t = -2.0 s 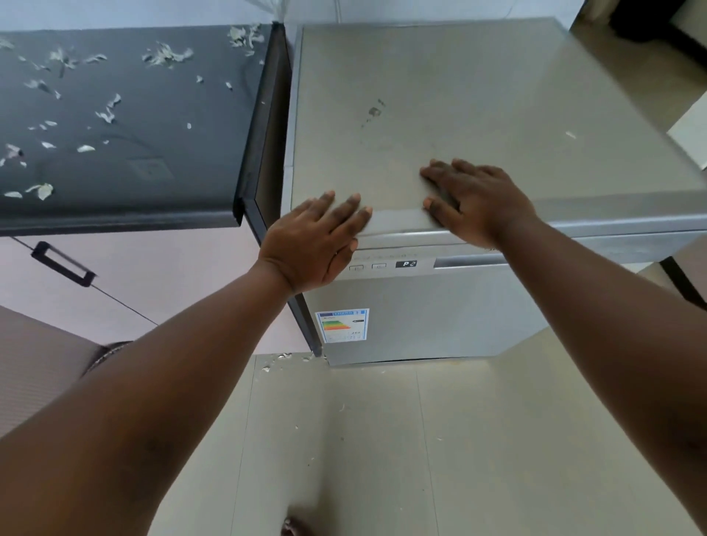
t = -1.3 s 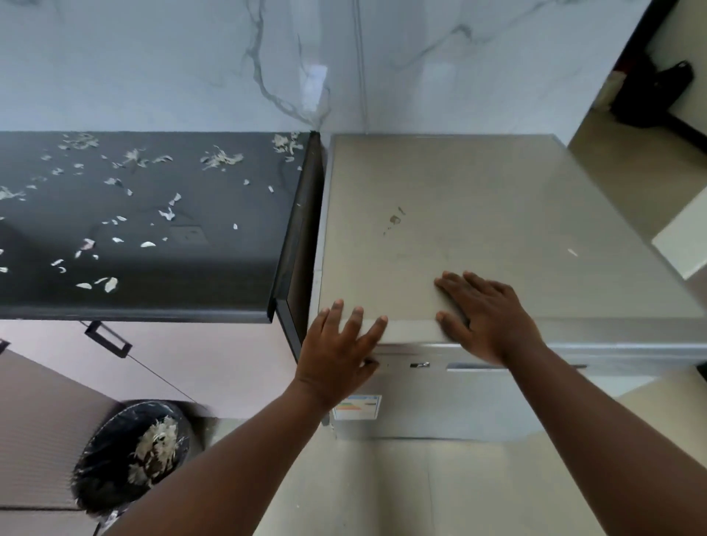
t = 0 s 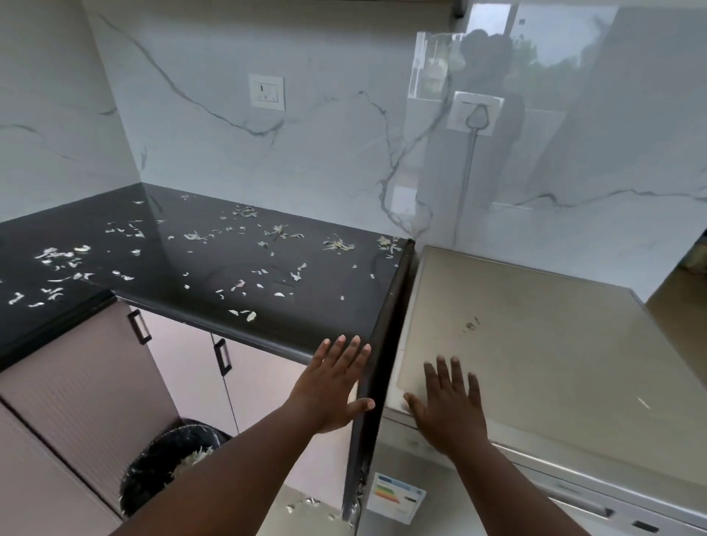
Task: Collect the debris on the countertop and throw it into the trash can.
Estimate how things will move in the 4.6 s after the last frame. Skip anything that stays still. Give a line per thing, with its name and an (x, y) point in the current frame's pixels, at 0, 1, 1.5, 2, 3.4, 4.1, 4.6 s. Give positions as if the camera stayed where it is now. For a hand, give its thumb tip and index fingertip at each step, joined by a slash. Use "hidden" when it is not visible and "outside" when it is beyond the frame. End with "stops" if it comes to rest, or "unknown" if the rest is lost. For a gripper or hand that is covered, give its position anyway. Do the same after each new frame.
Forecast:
first bunch of garlic peels: (337, 244) (337, 244) (337, 244) (337, 244) (337, 244) (284, 268) (286, 268)
left hand: (373, 396)/(366, 343) (247, 313)/(216, 276) (278, 287)/(260, 262) (289, 272)/(282, 245) (291, 270)/(282, 239) stops
right hand: (409, 389)/(429, 357) (297, 314)/(339, 291) (265, 306)/(276, 272) (350, 240)/(366, 229) (352, 244)/(356, 239) (272, 265)/(283, 243) (356, 233)/(364, 229)

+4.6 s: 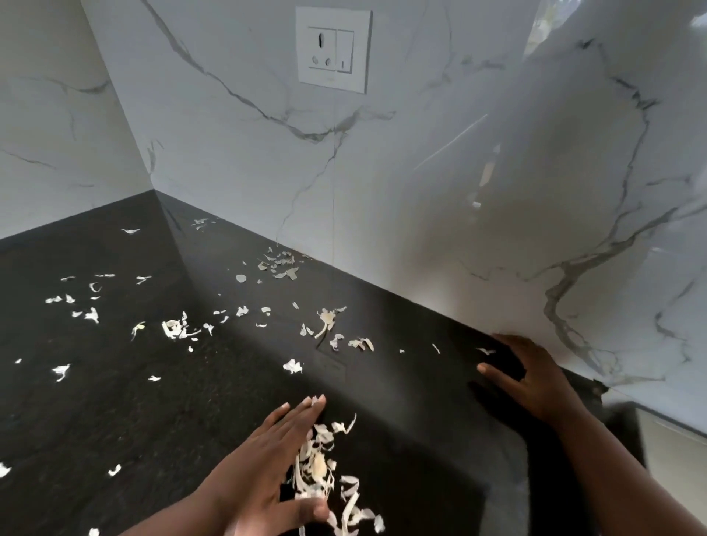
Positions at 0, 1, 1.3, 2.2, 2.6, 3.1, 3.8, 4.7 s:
first bunch of garlic peels: (326, 473) (312, 445) (316, 454) outside outside outside outside outside
left hand: (334, 509)/(326, 393) (330, 477)/(283, 363) (327, 466)/(273, 360) (298, 435)/(296, 371) (113, 498)/(185, 403) outside/(130, 424) outside/(137, 416) outside/(134, 413)
right hand: (481, 366)/(491, 340) (306, 312)/(310, 293) (288, 379)/(273, 367) outside/(253, 458) outside/(353, 526) outside/(241, 522) outside/(343, 455) outside/(208, 456)

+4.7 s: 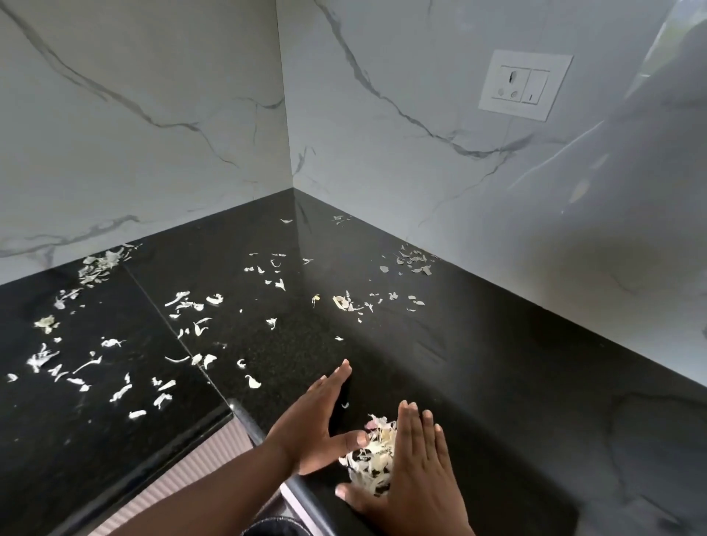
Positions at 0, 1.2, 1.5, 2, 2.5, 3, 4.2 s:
first bunch of garlic peels: (373, 455) (330, 386) (333, 393) (331, 390) (324, 391) (311, 393) (284, 403)
left hand: (371, 439)/(346, 360) (307, 416)/(327, 344) (316, 393)/(333, 325) (328, 362)/(351, 326) (242, 460)/(254, 498) (255, 446)/(273, 462) (255, 450)/(273, 471)
right hand: (339, 482)/(417, 399) (298, 383)/(365, 349) (344, 390)/(404, 365) (307, 408)/(372, 357) (292, 415)/(353, 354) (300, 402)/(318, 350) (261, 402)/(274, 380)

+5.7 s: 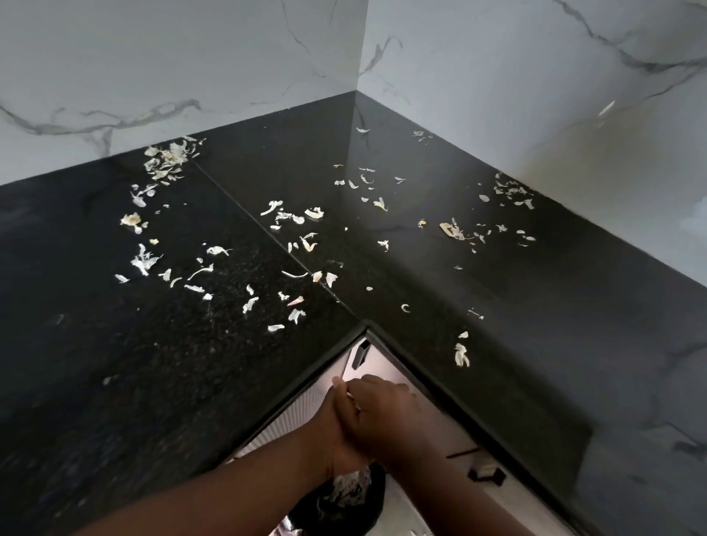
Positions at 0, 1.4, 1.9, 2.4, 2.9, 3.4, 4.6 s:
first bunch of garlic peels: (356, 414) (339, 477) hidden hidden hidden hidden hidden
second bunch of garlic peels: (168, 160) (168, 160) (168, 160) (168, 160) (168, 160) (168, 160) (182, 143)
left hand: (365, 379)/(402, 398) (300, 452)/(323, 473) (415, 349)/(430, 359) (296, 296)/(230, 245) (334, 269)/(317, 228) (197, 274)/(115, 248) (209, 152)/(168, 128)
right hand: (334, 383)/(351, 407) (342, 474)/(347, 476) (413, 387)/(406, 393) (396, 331)/(471, 307) (338, 290)/(380, 247) (257, 369)/(248, 350) (248, 241)/(231, 206)

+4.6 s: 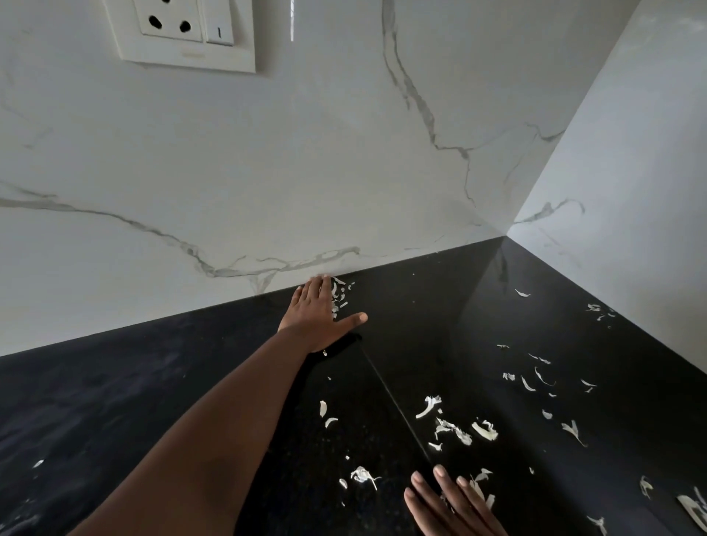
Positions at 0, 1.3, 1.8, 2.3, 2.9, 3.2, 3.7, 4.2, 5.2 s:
second bunch of garlic peels: (337, 294) (394, 402) (434, 422) (415, 447) (466, 456) (448, 460) (448, 460) (456, 467) (534, 463)
left hand: (365, 315)/(325, 273) (383, 312)/(371, 277) (436, 426)/(436, 384) (326, 443)/(302, 358) (452, 469)/(427, 405) outside/(192, 511) outside outside/(385, 470) (575, 449)/(535, 387)
right hand: (416, 492)/(416, 457) (420, 534)/(409, 483) outside/(408, 503) outside/(422, 509) outside/(448, 494) outside/(442, 508) outside/(436, 507) outside/(495, 509) (557, 520)/(598, 444)

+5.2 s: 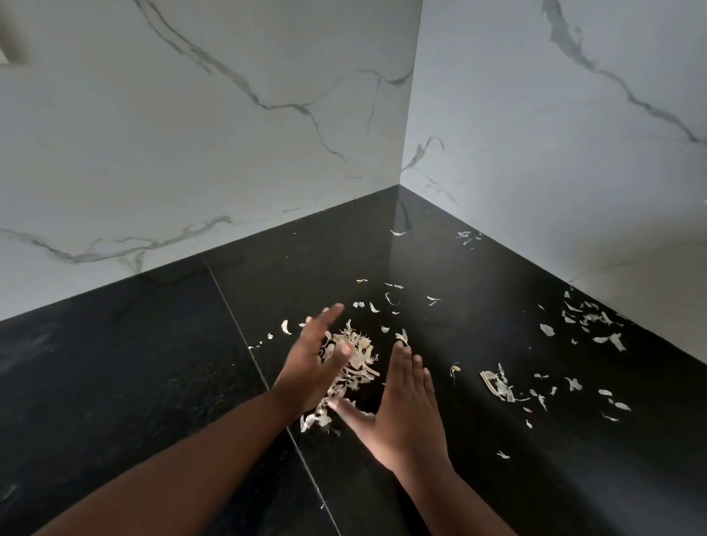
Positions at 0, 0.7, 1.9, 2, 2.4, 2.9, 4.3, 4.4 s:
second bunch of garlic peels: (348, 365) (344, 374) (356, 396) stops
small cluster of garlic peel flakes: (590, 318) (590, 318) (590, 318) (590, 318) (590, 318) (590, 318) (552, 310) (519, 332)
left hand: (352, 342)/(342, 302) (359, 357)/(347, 310) (287, 357)/(270, 325) (289, 360)/(271, 326) (300, 369)/(274, 327) (298, 367)/(274, 324) (306, 377)/(299, 326) (306, 378)/(299, 326)
right hand: (336, 399)/(405, 340) (380, 375)/(407, 341) (348, 477)/(383, 406) (451, 521)/(489, 444) outside/(614, 524) (379, 436)/(447, 379) (544, 330)/(541, 303) (512, 350)/(506, 313)

